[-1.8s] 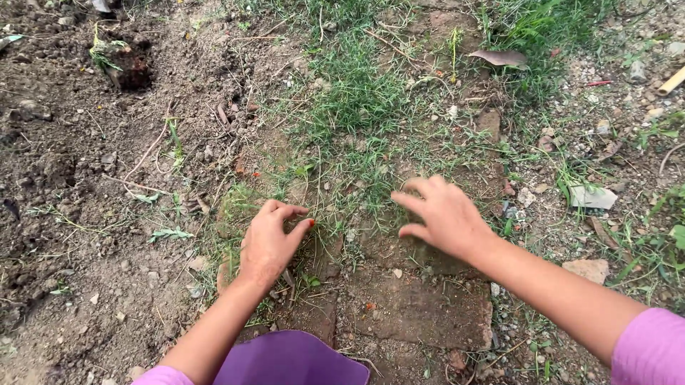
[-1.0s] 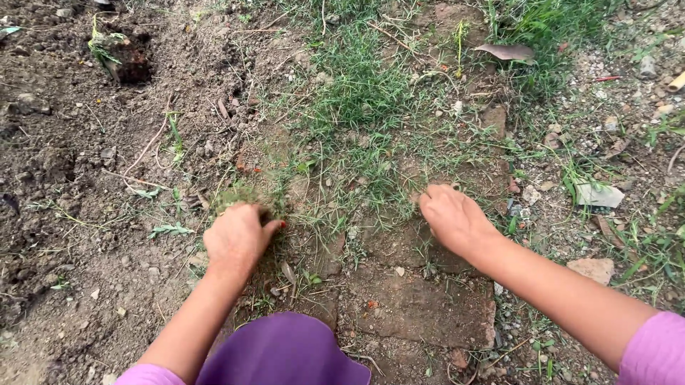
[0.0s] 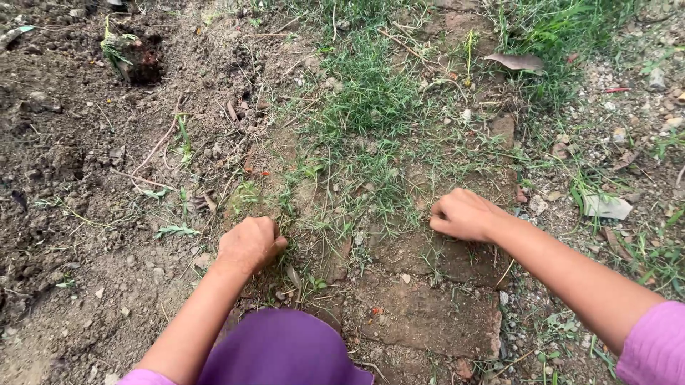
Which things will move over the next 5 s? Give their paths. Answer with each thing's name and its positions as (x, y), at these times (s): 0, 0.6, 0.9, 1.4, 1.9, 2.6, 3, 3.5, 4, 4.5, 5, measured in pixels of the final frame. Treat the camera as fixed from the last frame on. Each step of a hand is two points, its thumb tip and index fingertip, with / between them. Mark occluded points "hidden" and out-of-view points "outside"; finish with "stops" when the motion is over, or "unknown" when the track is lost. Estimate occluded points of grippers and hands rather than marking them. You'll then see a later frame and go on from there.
left hand: (285, 242)/(271, 238) (290, 201)/(268, 194) (334, 235)/(329, 229) (352, 272)/(361, 247) (362, 258)/(361, 251) (354, 214)/(350, 207) (342, 284)/(311, 270) (315, 277)/(310, 277) (311, 226)/(309, 223) (313, 147)/(320, 146) outside
right hand: (440, 217)/(450, 224) (433, 217)/(463, 229) (440, 275)/(453, 264) (421, 279)/(431, 279) (431, 235)/(428, 245) (434, 245)/(435, 233) (440, 233)/(443, 226) (441, 222)/(441, 211) (451, 210)/(455, 206) (419, 256)/(408, 216) (501, 248)/(497, 235)

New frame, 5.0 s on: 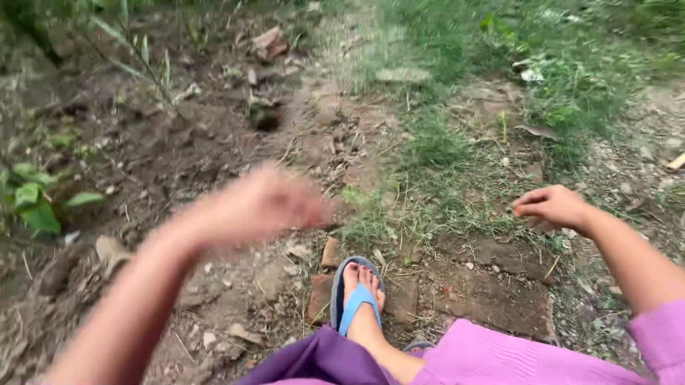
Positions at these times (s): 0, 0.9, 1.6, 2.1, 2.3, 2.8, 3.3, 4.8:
left hand: (317, 216)/(328, 212) (365, 72)/(358, 80) (370, 165)/(370, 163) (393, 178)/(391, 175) (406, 193)/(404, 189) (398, 177)/(396, 174) (394, 183)/(396, 178) (388, 213)/(386, 213)
right hand: (518, 210)/(513, 206) (467, 167)/(459, 162) (455, 184)/(457, 167) (418, 196)/(415, 201) (411, 200)/(413, 206) (418, 224)/(442, 243) (413, 238)/(417, 245) (460, 177)/(465, 187)

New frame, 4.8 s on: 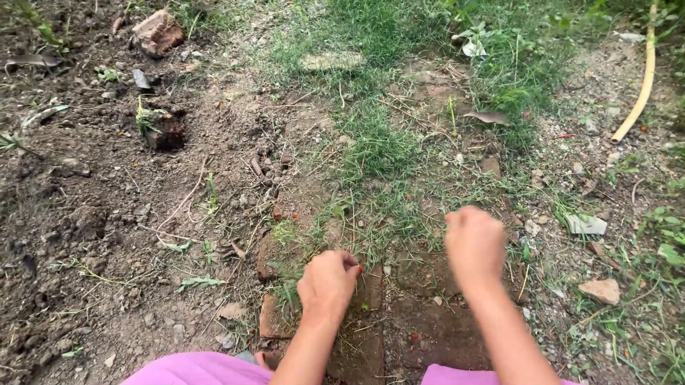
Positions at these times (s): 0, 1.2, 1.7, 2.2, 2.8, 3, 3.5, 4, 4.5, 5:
left hand: (358, 268)/(356, 265) (358, 272)/(356, 266) (355, 277)/(353, 271) (350, 276)/(351, 272) (289, 250)/(288, 239) (319, 269)/(303, 262) (340, 261)/(336, 258) (308, 242)/(309, 240) (286, 270)/(286, 270) (300, 266)/(289, 269)
right hand: (448, 213)/(454, 225) (391, 245)/(395, 248) (390, 258)/(393, 257) (395, 255)/(397, 254) (416, 229)/(412, 207) (343, 291)/(336, 267) (339, 270)/(333, 272) (388, 218)/(386, 228) (371, 253)/(369, 233) (314, 306)/(317, 291)

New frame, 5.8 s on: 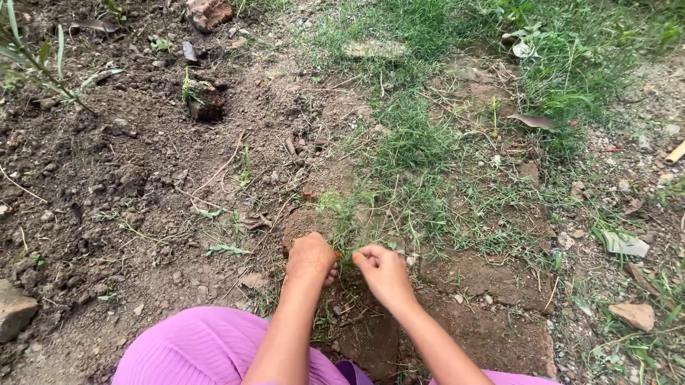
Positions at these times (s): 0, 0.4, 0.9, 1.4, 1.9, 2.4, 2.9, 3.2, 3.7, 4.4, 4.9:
bunch of thin green grass: (342, 237) (341, 229) (353, 212) (361, 215) (353, 219) (354, 223) (361, 218) (366, 214) (372, 215) (367, 210) (373, 215)
left hand: (327, 251)/(331, 265) (334, 248)/(337, 261) (336, 223)/(334, 210) (336, 241)/(331, 240) (334, 255)/(329, 248) (334, 261)/(334, 253) (381, 229)/(381, 222) (358, 242)/(347, 217) (362, 249)/(342, 235) (349, 231)/(348, 226) (360, 231)/(361, 238)
right hand: (357, 256)/(359, 259) (352, 262)/(353, 257) (378, 254)/(372, 241) (421, 231)/(433, 213) (352, 278)/(350, 255) (353, 264)/(357, 272) (391, 218)/(385, 234) (415, 253)/(411, 245) (413, 269)/(416, 274) (411, 233)/(411, 225) (393, 232)/(391, 237)

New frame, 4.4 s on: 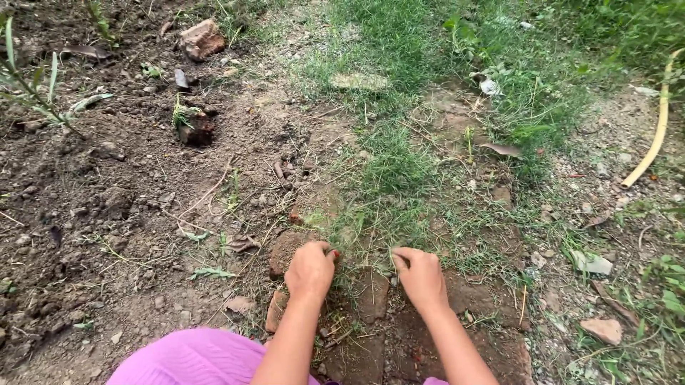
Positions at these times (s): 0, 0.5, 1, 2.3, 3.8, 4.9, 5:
bunch of thin green grass: (351, 233) (356, 238) (350, 238) (333, 255) (348, 233) (366, 239) (364, 242)
left hand: (334, 253)/(333, 249) (344, 254)/(345, 261) (332, 256)/(331, 255) (317, 275)/(292, 273) (316, 283)/(315, 287) (349, 254)/(337, 252) (353, 263)/(339, 261)
right hand: (392, 256)/(393, 248) (375, 254)/(374, 260) (375, 262)/(372, 249) (349, 293)/(338, 289) (327, 277)/(322, 283) (360, 287)/(364, 261) (371, 278)/(372, 272)

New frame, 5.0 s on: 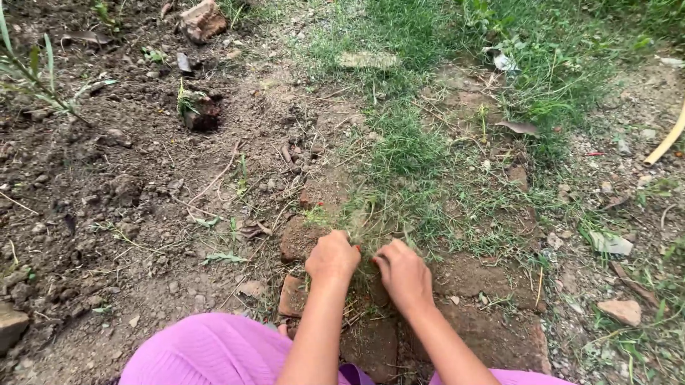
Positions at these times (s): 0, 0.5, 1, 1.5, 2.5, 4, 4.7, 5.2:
bunch of thin green grass: (370, 225) (374, 226) (378, 214) (377, 222) (380, 210) (355, 201) stops
left hand: (359, 246)/(345, 244) (366, 251)/(359, 243) (371, 225)/(368, 222) (362, 232)/(359, 227) (373, 224)/(373, 226) (333, 199)/(344, 214) stops
right hand: (377, 260)/(378, 254) (375, 252)/(378, 250) (386, 234)/(397, 233) (373, 289)/(372, 295) (377, 247)/(371, 247) (392, 243)/(388, 242) (405, 264)/(402, 265) (405, 269)/(404, 278)

